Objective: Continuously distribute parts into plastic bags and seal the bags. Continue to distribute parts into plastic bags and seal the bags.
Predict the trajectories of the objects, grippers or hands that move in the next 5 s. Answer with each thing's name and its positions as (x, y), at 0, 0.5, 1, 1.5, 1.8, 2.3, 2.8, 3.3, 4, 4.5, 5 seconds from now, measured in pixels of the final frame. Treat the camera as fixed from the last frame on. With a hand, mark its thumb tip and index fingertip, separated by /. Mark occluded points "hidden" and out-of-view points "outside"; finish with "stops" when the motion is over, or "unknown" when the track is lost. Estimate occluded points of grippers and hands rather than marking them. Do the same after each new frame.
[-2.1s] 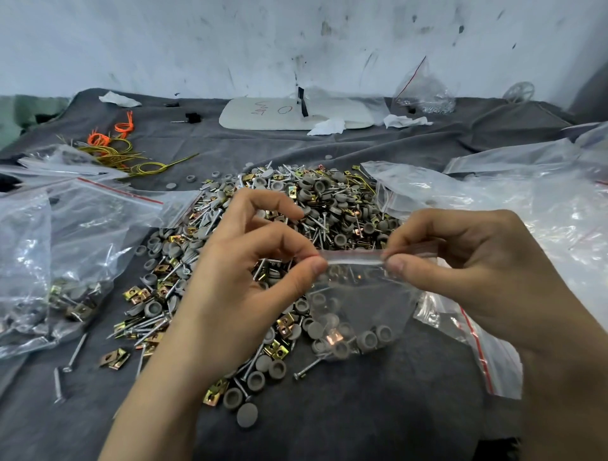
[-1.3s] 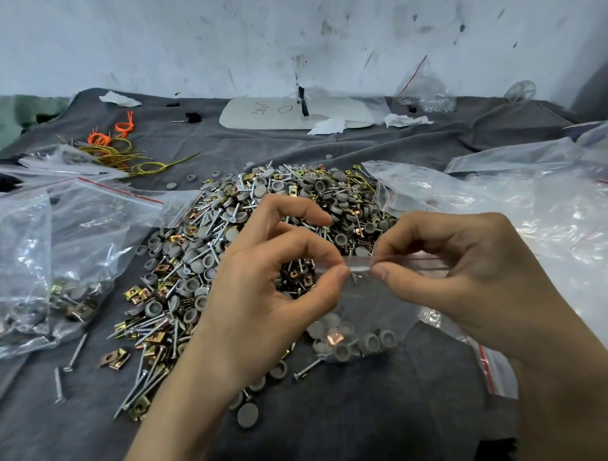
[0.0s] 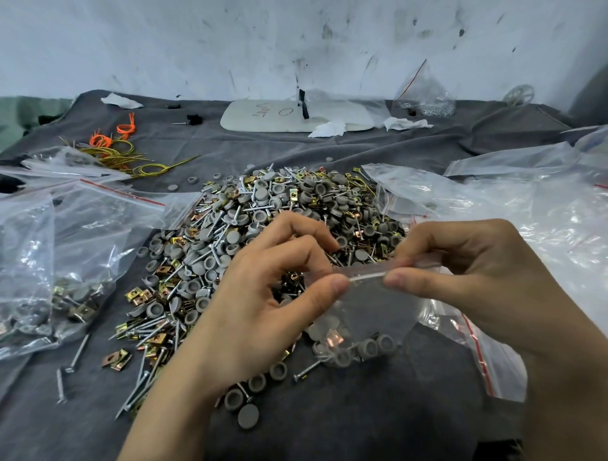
small zip bag of parts: (369, 310) (370, 312) (373, 271) (334, 231) (312, 236) (231, 260) (129, 290) stops
clear zip bag with red strip: hidden hidden hidden hidden hidden (430, 273) (430, 273) (383, 287) (373, 311) (381, 315) (383, 315)
left hand: (346, 274)/(326, 294) (340, 270)/(301, 300) (355, 292)/(363, 319) (340, 297)/(324, 208) (303, 253)/(290, 212) (70, 218)/outside (344, 259)/(367, 236) (370, 260)/(370, 226) (370, 273)/(380, 242) (347, 261)/(358, 259) (340, 272)/(357, 252)
right hand: (385, 290)/(389, 281) (418, 280)/(425, 282) (429, 219)/(403, 224) (365, 271)/(346, 251) (365, 271)/(344, 243) (451, 239)/(451, 228) (459, 239)/(455, 232) (364, 223)/(369, 233) (348, 223)/(368, 264) (347, 262)/(351, 270) (345, 264)/(362, 275)

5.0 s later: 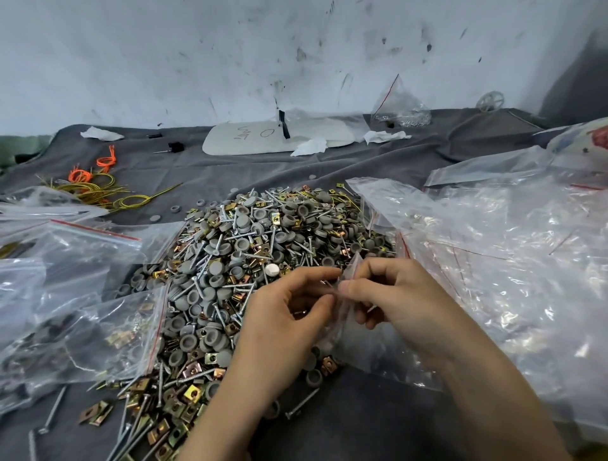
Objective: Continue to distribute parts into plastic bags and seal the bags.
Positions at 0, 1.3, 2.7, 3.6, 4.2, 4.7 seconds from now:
clear zip bag with red strip: (375, 337) (384, 343) (322, 296) (365, 345) (324, 328) (352, 329)
left hand: (328, 296)/(343, 275) (353, 311)/(354, 312) (254, 268)/(265, 270) (326, 300)/(327, 301) (271, 253)/(280, 255) (340, 278)/(344, 281)
right hand: (332, 288)/(350, 299) (362, 244)/(377, 283) (337, 334)/(340, 336) (358, 270)/(358, 274) (333, 313)/(328, 309) (359, 265)/(343, 270)

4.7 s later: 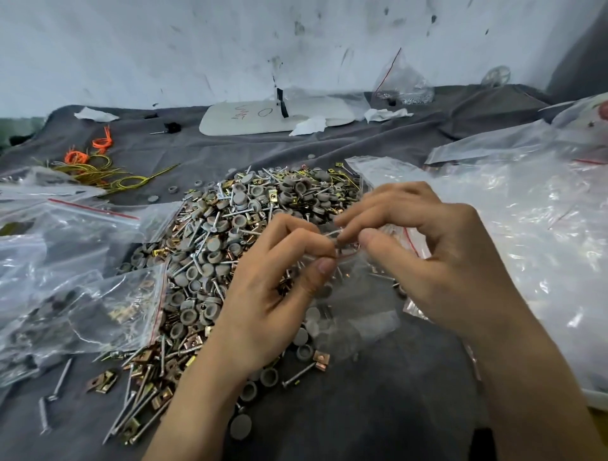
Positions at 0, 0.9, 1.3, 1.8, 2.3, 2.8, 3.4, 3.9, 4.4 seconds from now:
clear zip bag with red strip: (347, 299) (254, 248) (252, 245) (284, 225) (366, 240) (322, 258) (274, 256) (344, 279) (287, 234)
grey plastic cap: hidden hidden hidden hidden hidden hidden (330, 293) (353, 202) hidden
left hand: (335, 248)/(339, 252) (184, 194)/(198, 199) (180, 196)/(194, 201) (236, 209)/(233, 207) (337, 272)/(341, 273) (293, 227)/(300, 229) (250, 213)/(248, 203) (337, 255)/(341, 259) (257, 214)/(262, 196)
right hand: (354, 235)/(338, 240) (301, 339)/(304, 321) (304, 345)/(299, 328) (340, 280)/(339, 270) (342, 210)/(368, 256) (391, 198)/(380, 185) (318, 295)/(310, 291) (354, 202)/(357, 182) (338, 248)/(337, 247)

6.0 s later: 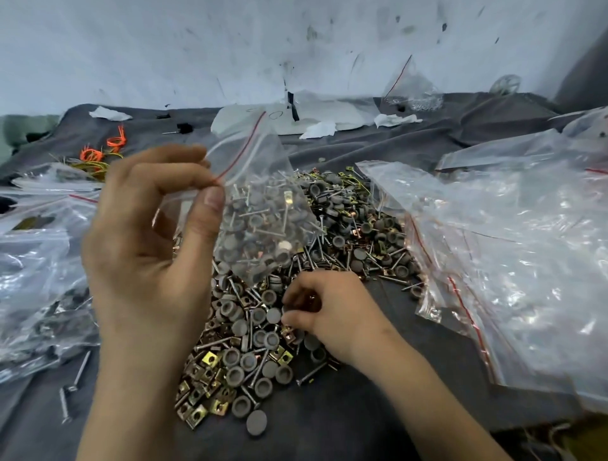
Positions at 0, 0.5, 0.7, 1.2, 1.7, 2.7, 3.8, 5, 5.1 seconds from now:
clear zip bag with red strip: hidden (289, 220) (363, 239) (312, 227) (273, 217) (354, 284) (344, 290) stops
grey plastic cap: hidden (352, 239) (419, 181) hidden hidden hidden hidden hidden hidden
right hand: (276, 313)/(279, 301) (352, 233)/(349, 229) (393, 151)/(378, 140) (394, 213)/(392, 215) (331, 291)/(316, 281) (417, 191)/(417, 176) (390, 271)/(381, 264) (404, 251)/(395, 247) (404, 288)/(403, 284)

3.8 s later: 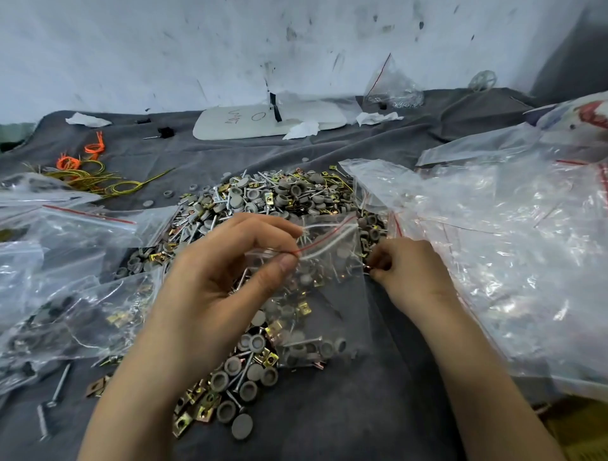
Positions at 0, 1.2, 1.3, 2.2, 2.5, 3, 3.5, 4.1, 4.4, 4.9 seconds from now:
clear zip bag with red strip: (318, 290) (320, 288) (316, 286) (328, 292) (323, 289) (308, 279) (316, 282) (325, 284) (317, 282) (291, 274)
silver screw: hidden (394, 288) (392, 294) (380, 191) (326, 320) hidden hidden hidden hidden hidden
left hand: (294, 261)/(307, 259) (310, 256)/(321, 262) (304, 254)/(314, 258) (324, 263)/(331, 263) (314, 256)/(323, 255) (294, 249)/(304, 243) (306, 253)/(316, 257) (316, 255)/(328, 255) (304, 250)/(316, 256) (265, 237)/(277, 231)
right hand: (373, 268)/(364, 262) (384, 247)/(375, 244) (387, 284)/(386, 280) (360, 209)/(373, 174) (376, 185)/(377, 159) (358, 264)/(355, 253) (399, 181)/(425, 169) (381, 179)/(390, 169) (367, 231)/(363, 228) (351, 275)/(348, 267)

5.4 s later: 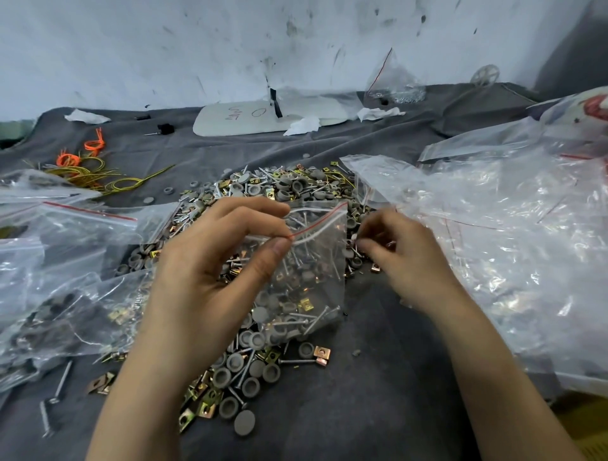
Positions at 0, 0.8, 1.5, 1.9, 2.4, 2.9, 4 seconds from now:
clear zip bag with red strip: (302, 273) (302, 268) (288, 264) (291, 264) (290, 267) (295, 271) (290, 262)
left hand: (285, 240)/(298, 235) (284, 235)/(298, 227) (267, 229)/(280, 221) (269, 230)/(281, 222) (270, 230)/(278, 231) (278, 234)/(287, 229) (265, 226)/(274, 233)
right hand: (356, 240)/(355, 230) (341, 259)/(343, 260) (325, 275)/(339, 273) (341, 253)/(346, 256) (330, 264)/(339, 268) (353, 239)/(353, 234) (340, 279)/(340, 270)

